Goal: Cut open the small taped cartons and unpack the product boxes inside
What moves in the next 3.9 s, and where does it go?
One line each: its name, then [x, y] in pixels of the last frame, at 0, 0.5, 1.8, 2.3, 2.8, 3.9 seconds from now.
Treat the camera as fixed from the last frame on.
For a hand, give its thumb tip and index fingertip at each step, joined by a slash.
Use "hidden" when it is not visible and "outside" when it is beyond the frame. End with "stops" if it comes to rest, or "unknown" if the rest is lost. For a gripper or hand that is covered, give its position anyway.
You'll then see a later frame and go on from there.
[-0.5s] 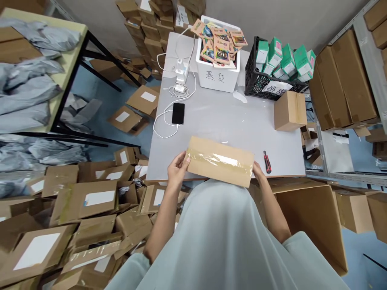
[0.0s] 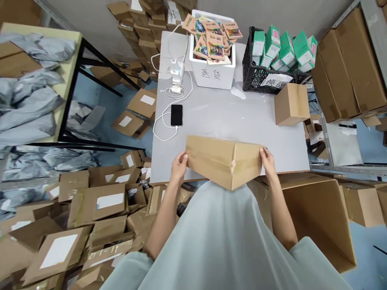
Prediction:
long taped cardboard carton: [224, 161] [229, 156] [207, 159] [220, 144] [217, 149] [234, 147]
left hand: [188, 152]/[187, 151] [199, 149]/[204, 148] [166, 148]/[167, 148] [185, 132]/[188, 131] [195, 140]/[189, 140] [224, 146]/[225, 148]
right hand: [260, 148]/[257, 146] [251, 142]/[250, 136] [243, 142]/[239, 143] [253, 145]/[249, 144] [248, 151]/[244, 151] [252, 149]/[259, 148]

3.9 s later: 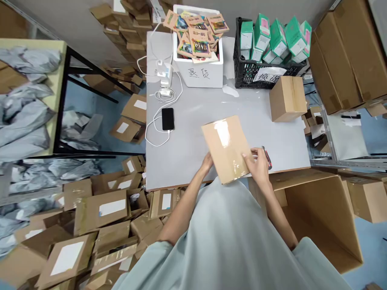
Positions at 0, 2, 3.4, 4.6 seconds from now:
long taped cardboard carton: [227, 149] [212, 148] [212, 143] [221, 151]
red and black utility knife: [267, 158] [267, 158] hidden [262, 134]
left hand: [216, 148]/[219, 150] [192, 134]/[183, 128] [257, 129]/[261, 122] [200, 152]/[192, 139]
right hand: [244, 152]/[251, 150] [269, 138]/[269, 135] [251, 102]/[253, 101] [259, 137]/[263, 136]

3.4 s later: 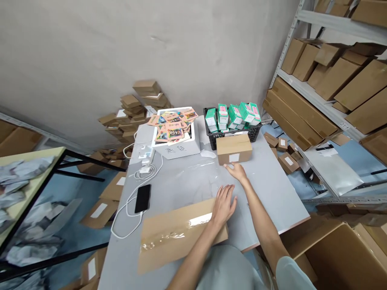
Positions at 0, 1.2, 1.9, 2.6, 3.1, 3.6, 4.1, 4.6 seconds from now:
long taped cardboard carton: [181, 234] [193, 240] [178, 243] [171, 252] [173, 250] [179, 240] [183, 235] [194, 228]
red and black utility knife: hidden [239, 200] [163, 259] [150, 268] [181, 249] [199, 235] [226, 217] [257, 192]
left hand: [233, 196]/[236, 186] [167, 251]/[161, 231] [171, 258]/[166, 229] [172, 264]/[165, 235] [174, 262]/[164, 237] [175, 257]/[165, 233] [164, 262]/[164, 228] [170, 255]/[161, 229]
right hand: [225, 166]/[228, 162] [240, 201]/[245, 197] [174, 256]/[187, 242] [164, 261]/[176, 246] [189, 246]/[201, 232] [205, 233]/[216, 220] [230, 217]/[237, 207] [257, 194]/[261, 195]

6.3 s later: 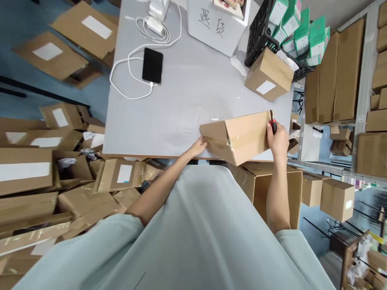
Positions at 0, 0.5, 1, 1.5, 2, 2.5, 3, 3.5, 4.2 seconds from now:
long taped cardboard carton: [237, 138] [235, 134] [234, 132] [235, 130] [234, 130] [235, 131] [234, 131] [224, 133] [215, 130]
red and black utility knife: [273, 122] [263, 125] [265, 128] [220, 147] [215, 142] [216, 142] [244, 157] [266, 140] [250, 144]
right hand: [268, 123]/[271, 124] [259, 126]/[265, 121] [259, 133]/[264, 124] [221, 155]/[218, 142] [220, 156]/[220, 141] [223, 151]/[221, 144] [245, 158]/[246, 151] [263, 139]/[258, 148] [249, 144]/[243, 148]

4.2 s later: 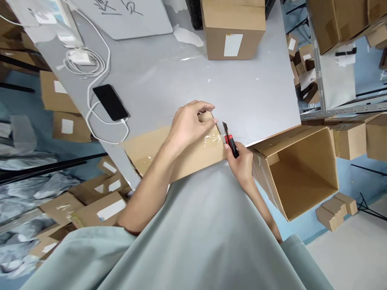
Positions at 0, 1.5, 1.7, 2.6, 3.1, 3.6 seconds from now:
red and black utility knife: [230, 141] [224, 141] [227, 147] [222, 156] [223, 155] [229, 160]
left hand: [214, 120]/[216, 111] [213, 120]/[219, 115] [214, 120]/[220, 116] [215, 121]/[221, 119] stops
right hand: [226, 144]/[226, 147] [231, 153]/[229, 142] [233, 162]/[233, 148] [221, 169]/[225, 150] [221, 165]/[226, 148] [226, 172]/[233, 155]

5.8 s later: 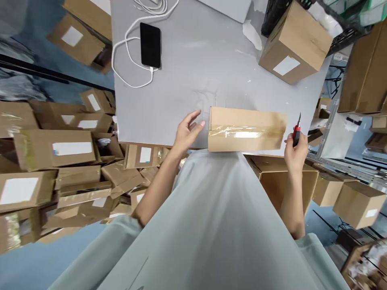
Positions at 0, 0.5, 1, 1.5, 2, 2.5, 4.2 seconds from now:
long taped cardboard carton: [247, 130] [242, 132] [241, 131] [242, 129] [240, 126] [237, 125] [243, 123]
red and black utility knife: hidden [231, 139] [231, 138] [223, 134] [265, 130] [292, 129] [286, 118]
left hand: [208, 123]/[203, 112] [215, 142]/[217, 119] [216, 142]/[218, 116] [215, 141]/[217, 115] [213, 138]/[215, 111] [219, 135]/[211, 107] [198, 115]/[199, 108]

